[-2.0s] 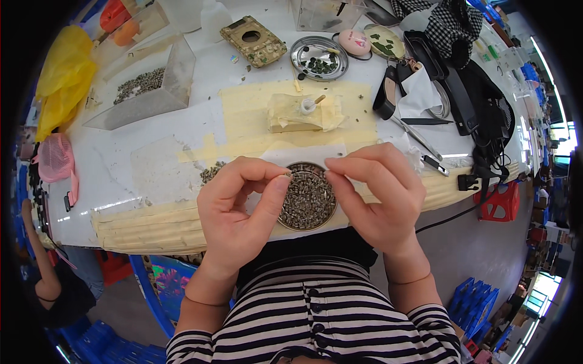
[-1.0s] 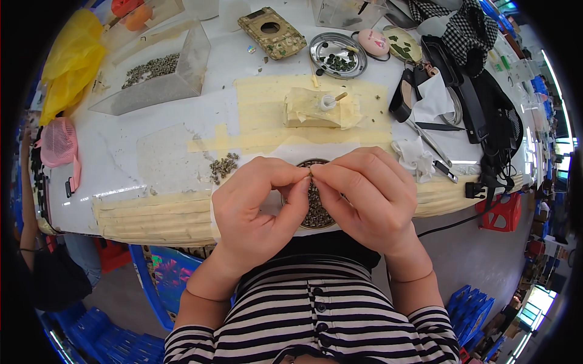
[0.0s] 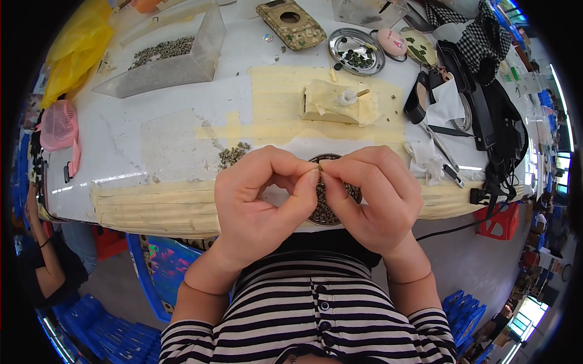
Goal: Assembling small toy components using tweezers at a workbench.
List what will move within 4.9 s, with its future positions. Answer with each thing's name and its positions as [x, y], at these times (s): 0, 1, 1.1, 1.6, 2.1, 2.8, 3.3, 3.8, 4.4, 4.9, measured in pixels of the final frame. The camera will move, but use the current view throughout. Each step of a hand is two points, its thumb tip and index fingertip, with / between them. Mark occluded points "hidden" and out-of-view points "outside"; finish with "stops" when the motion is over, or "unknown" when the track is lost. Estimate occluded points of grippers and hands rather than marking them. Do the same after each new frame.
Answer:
left hand: [313, 178]/[310, 175] [315, 179]/[317, 178] [316, 179]/[317, 178] [318, 180]/[321, 169] [317, 184]/[323, 173] [315, 184]/[317, 171] [315, 181]/[316, 172] [314, 180]/[317, 167] [315, 174]/[317, 162] [314, 179]/[314, 172]
right hand: [331, 174]/[336, 164] [338, 178]/[343, 170] [337, 178]/[343, 169] [344, 178]/[348, 164] [344, 181]/[347, 169] [343, 181]/[345, 164] [337, 177]/[338, 166] [337, 176]/[335, 160] [339, 168]/[344, 159] [337, 176]/[341, 162]

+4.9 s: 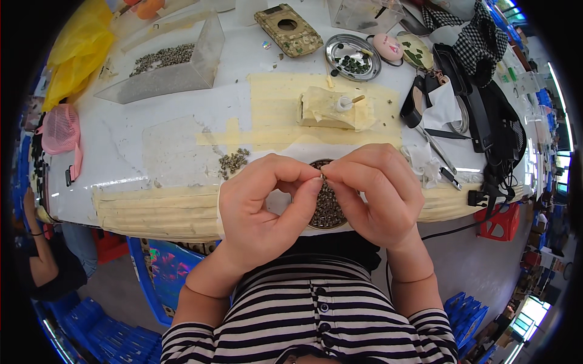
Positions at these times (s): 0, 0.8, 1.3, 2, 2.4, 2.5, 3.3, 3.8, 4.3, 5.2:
tiny gray toy part: [322, 177] [324, 180] [324, 178] [322, 179] [325, 178] [327, 179] [322, 178] [327, 183] [323, 182] [325, 192]
tiny gray toy part: [324, 177] [327, 181] [327, 179] [325, 180] [328, 179] [330, 179] [325, 179] [329, 184] [327, 182] [326, 194]
left hand: [311, 183]/[311, 177] [313, 183]/[313, 179] [317, 184]/[314, 179] [314, 187]/[315, 180] [315, 183]/[314, 178] [316, 181]/[317, 177] [314, 183]/[311, 179] [315, 187]/[316, 180] [315, 186]/[313, 181] [319, 201]/[315, 194]
right hand: [334, 180]/[337, 166] [337, 183]/[341, 170] [337, 182]/[342, 171] [332, 182]/[338, 172] [333, 180]/[340, 171] [335, 181]/[342, 171] [333, 180]/[340, 171] [336, 185]/[343, 176] [331, 186]/[341, 175] [334, 192]/[342, 184]

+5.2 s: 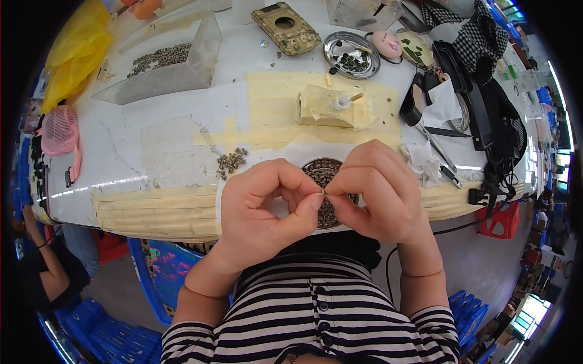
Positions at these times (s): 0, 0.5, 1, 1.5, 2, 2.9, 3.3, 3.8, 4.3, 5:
metal tweezers: [437, 147] [437, 147] [437, 147] [437, 147] [437, 147] [437, 147] [437, 147] [437, 147] [438, 150] [493, 154]
tiny gray toy part: [323, 192] [328, 193] [321, 188] [308, 174] [308, 174] [343, 158] [355, 152] stops
tiny gray toy part: [325, 194] [331, 194] [346, 193] [353, 167] [358, 163] [366, 154] stops
left hand: [318, 201]/[314, 194] [321, 201]/[320, 191] [313, 195]/[311, 190] [299, 177]/[301, 173] [298, 173]/[300, 173] [345, 158]/[346, 155] [351, 180]/[356, 172] [308, 157]/[314, 156] [291, 150]/[300, 156] [289, 145]/[306, 151]
right hand: [333, 191]/[341, 184] [340, 189]/[347, 188] [349, 192]/[359, 187] [361, 171]/[369, 165] [364, 169]/[369, 165] [384, 169]/[391, 165] [363, 186]/[372, 170] [345, 183]/[343, 154] [445, 151]/[450, 144] [483, 159]/[489, 138]

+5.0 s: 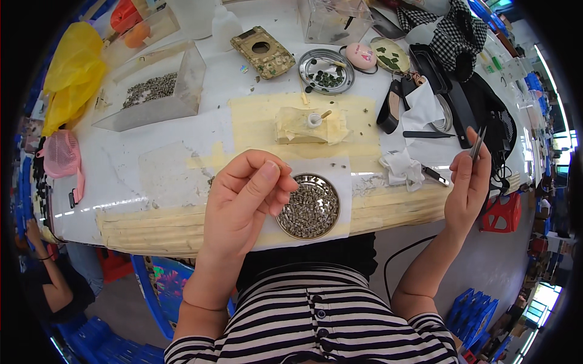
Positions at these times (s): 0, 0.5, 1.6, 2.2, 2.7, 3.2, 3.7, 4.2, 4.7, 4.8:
metal tweezers: [476, 149] [468, 171] [412, 124] [426, 158] [410, 124] [414, 133] [406, 132] [419, 143] [356, 170] [357, 173]
right hand: [466, 156]/[470, 133] [493, 211]/[448, 142] [380, 124]/[377, 129] [392, 141]/[381, 137] [382, 121]/[377, 123] [381, 128]/[382, 126] [375, 133]/[378, 129] [382, 143]/[380, 134] [326, 180]/[309, 168] [325, 182]/[309, 169]

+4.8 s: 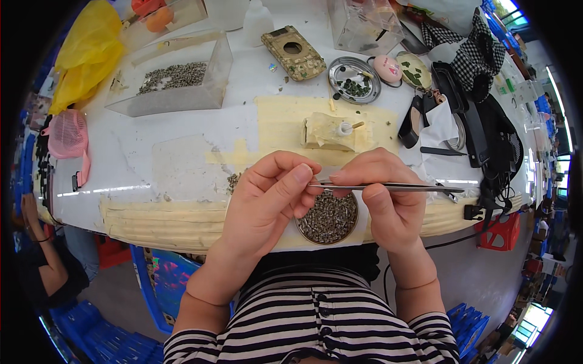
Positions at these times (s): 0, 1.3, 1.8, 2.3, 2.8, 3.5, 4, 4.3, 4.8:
metal tweezers: [388, 187] [393, 174] [378, 158] [384, 168] [381, 166] [382, 167] [380, 167] [377, 167] [381, 160]
left hand: [297, 166]/[312, 164] [297, 167]/[313, 167] [296, 168]/[315, 174] [292, 166]/[312, 178] [290, 163]/[310, 177] [287, 160]/[307, 176] [287, 164]/[307, 182] stops
right hand: [356, 191]/[340, 178] [389, 168]/[354, 169] [395, 143]/[346, 152] [392, 156]/[345, 156] [388, 154]/[341, 156] [382, 157]/[340, 156] [382, 155]/[336, 159] [382, 154]/[336, 159] [387, 145]/[338, 154]

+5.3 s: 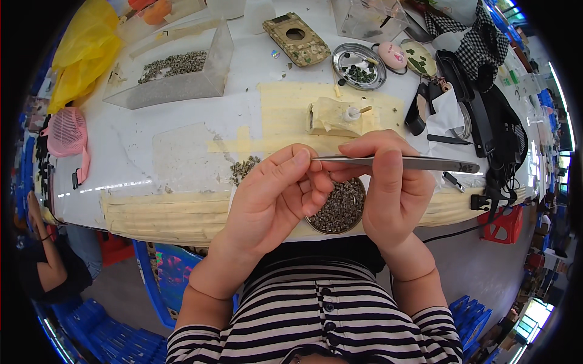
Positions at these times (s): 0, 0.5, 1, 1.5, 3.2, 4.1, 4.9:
metal tweezers: [397, 162] [398, 151] [393, 150] [393, 151] hidden [385, 159] [384, 159]
left hand: [291, 148]/[318, 165] [287, 149]/[329, 148] [287, 146]/[312, 162] [288, 149]/[314, 158] [284, 145]/[308, 159] [282, 146]/[312, 154] [280, 146]/[314, 154]
right hand: [381, 151]/[348, 147] [366, 139]/[342, 139] [377, 135]/[342, 140] [378, 138]/[342, 140] unknown

